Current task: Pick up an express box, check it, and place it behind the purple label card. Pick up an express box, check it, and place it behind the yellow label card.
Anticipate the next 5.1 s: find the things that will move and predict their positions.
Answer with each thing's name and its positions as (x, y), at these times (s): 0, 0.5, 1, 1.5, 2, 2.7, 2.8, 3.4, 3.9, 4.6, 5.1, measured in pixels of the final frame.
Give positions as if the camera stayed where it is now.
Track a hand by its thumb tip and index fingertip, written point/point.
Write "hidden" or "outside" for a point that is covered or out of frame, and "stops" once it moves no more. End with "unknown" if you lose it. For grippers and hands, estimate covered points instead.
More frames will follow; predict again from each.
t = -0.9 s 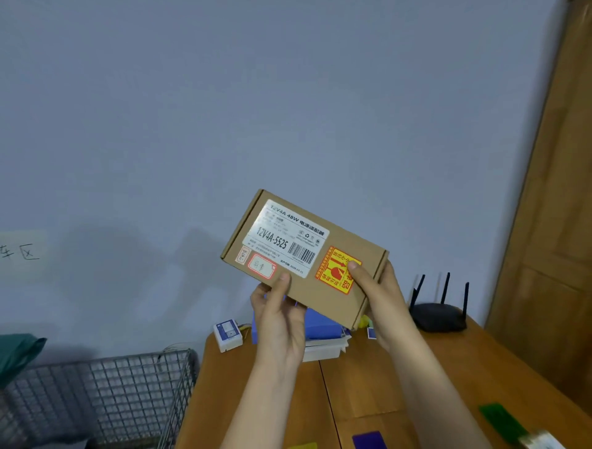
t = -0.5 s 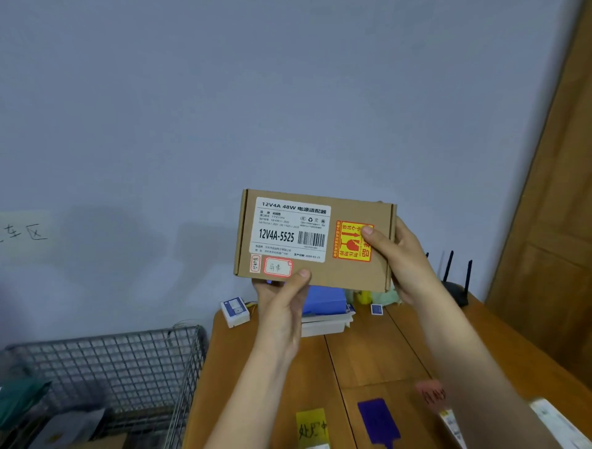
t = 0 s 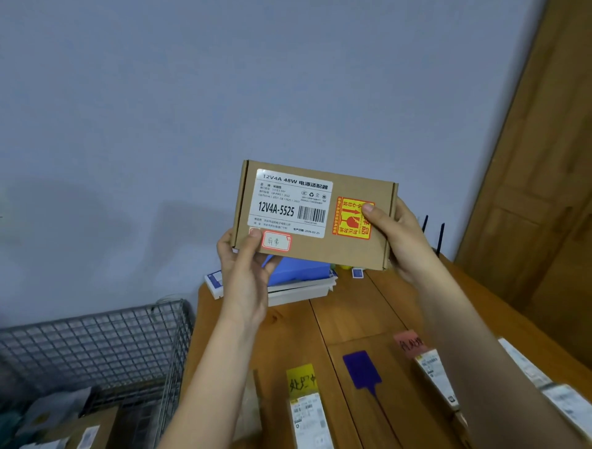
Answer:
flat cardboard power adapter box: (315, 215) (347, 289) (394, 346) (407, 387) (409, 419) (403, 420) (403, 420) (394, 411) stops
small taped cardboard box with fragile sticker: (248, 407) (248, 407) (248, 407) (248, 407) (248, 407) (248, 407) (248, 407) (248, 407) (248, 407) (234, 392) (277, 274)
left hand: (260, 232)/(246, 225) (301, 268)/(288, 271) (367, 323)/(345, 323) (397, 398)/(370, 394) (405, 441)/(378, 426) (406, 446)/(377, 427) (407, 448)/(377, 427) (337, 387)/(333, 385) (236, 419)/(221, 425) (244, 402)/(218, 414) (261, 295)/(285, 290)
right hand: (361, 207)/(364, 195) (383, 306)/(391, 296) (401, 345)/(394, 341) (408, 382)/(407, 378) (415, 423)/(416, 422) (409, 424)/(411, 422) (411, 424)/(413, 420) (378, 376)/(379, 375) (270, 404)/(270, 412) (257, 401)/(246, 399) (288, 272)/(281, 275)

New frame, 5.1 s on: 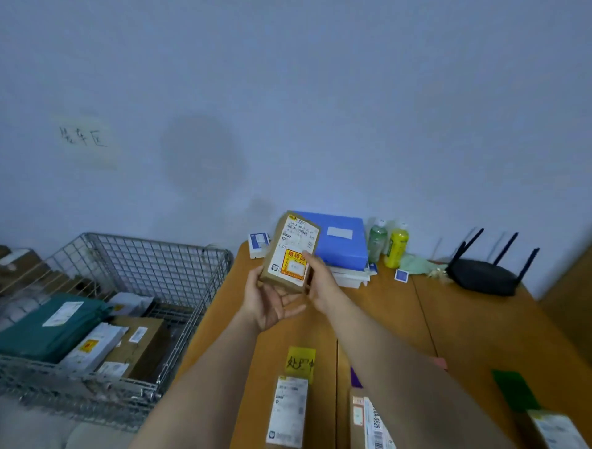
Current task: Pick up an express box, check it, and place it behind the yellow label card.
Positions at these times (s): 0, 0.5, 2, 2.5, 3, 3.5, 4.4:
small taped cardboard box with fragile sticker: (290, 252) (363, 162) (352, 252) (324, 341) outside outside outside
left hand: (265, 268)/(293, 270) (346, 169)/(340, 146) (338, 249)/(335, 239) (311, 339)/(308, 332) outside/(288, 447) outside outside
right hand: (299, 253)/(294, 255) (380, 161)/(390, 148) (363, 248)/(367, 246) (331, 339)/(335, 339) outside/(326, 446) outside outside

